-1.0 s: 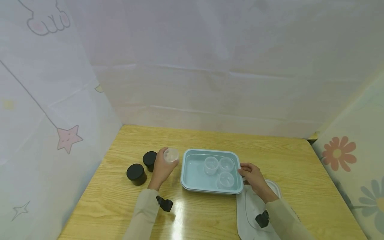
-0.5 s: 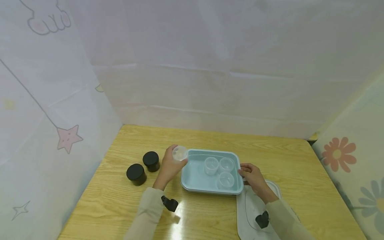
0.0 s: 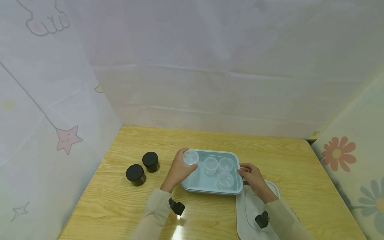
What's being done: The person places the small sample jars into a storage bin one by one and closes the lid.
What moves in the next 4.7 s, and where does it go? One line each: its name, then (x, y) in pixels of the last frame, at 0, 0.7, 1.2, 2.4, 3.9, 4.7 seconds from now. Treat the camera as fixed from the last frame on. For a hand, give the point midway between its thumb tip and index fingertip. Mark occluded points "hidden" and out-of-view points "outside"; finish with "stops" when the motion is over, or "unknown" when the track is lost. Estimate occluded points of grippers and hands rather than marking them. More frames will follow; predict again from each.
small clear plastic jar: (191, 158) (201, 169) (206, 174) (211, 179) stops
left hand: (196, 156) (207, 168) (212, 175) (215, 179) (210, 171) (193, 162)

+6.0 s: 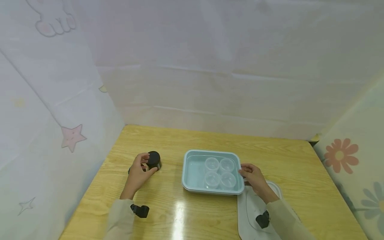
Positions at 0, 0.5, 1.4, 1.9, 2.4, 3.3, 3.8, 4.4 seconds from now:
small black jar: (138, 173) (138, 173) (138, 174) (139, 174) (138, 173) (142, 160) (161, 157) (179, 153)
left hand: (156, 162) (142, 165) (140, 170) (140, 172) (140, 170) (144, 157) (164, 154) (182, 149)

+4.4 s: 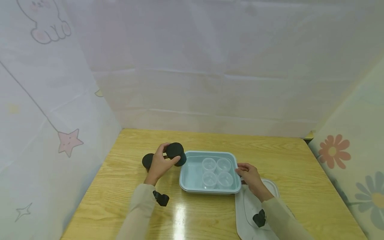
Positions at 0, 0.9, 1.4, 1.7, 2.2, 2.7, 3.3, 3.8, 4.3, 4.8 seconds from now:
small black jar: (176, 154) (188, 154) (189, 156) (190, 158) (191, 160) (192, 164) stops
left hand: (179, 150) (193, 150) (194, 153) (195, 154) (195, 157) (195, 159) (195, 161) (188, 158) (172, 153) (158, 153)

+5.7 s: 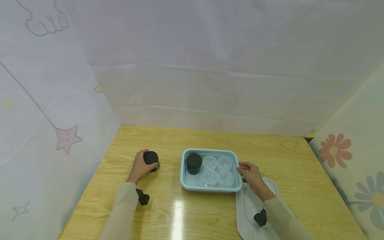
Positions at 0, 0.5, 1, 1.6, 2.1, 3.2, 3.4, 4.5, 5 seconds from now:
small black jar: (151, 161) (151, 162) (153, 162) (160, 158) (168, 156) (188, 166) (191, 169) (194, 176) (194, 176)
left hand: (156, 157) (155, 159) (157, 159) (165, 154) (172, 153) (195, 163) (197, 166) (197, 171) (193, 168)

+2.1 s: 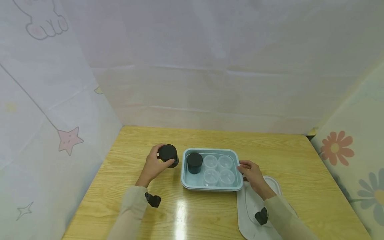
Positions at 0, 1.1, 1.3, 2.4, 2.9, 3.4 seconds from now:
small black jar: (169, 156) (189, 165) (191, 168) (194, 175) stops
left hand: (173, 152) (195, 163) (198, 166) (198, 170) (194, 168) (191, 175)
right hand: (242, 166) (243, 166) (243, 166) (243, 166) (243, 166) (254, 165)

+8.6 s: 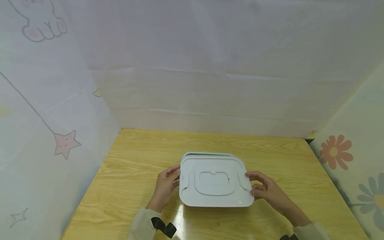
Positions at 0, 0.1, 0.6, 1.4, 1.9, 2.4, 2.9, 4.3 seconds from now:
white plastic bin lid: hidden (215, 180) (212, 179) (213, 175) (212, 172) (211, 171) (213, 162) (211, 164)

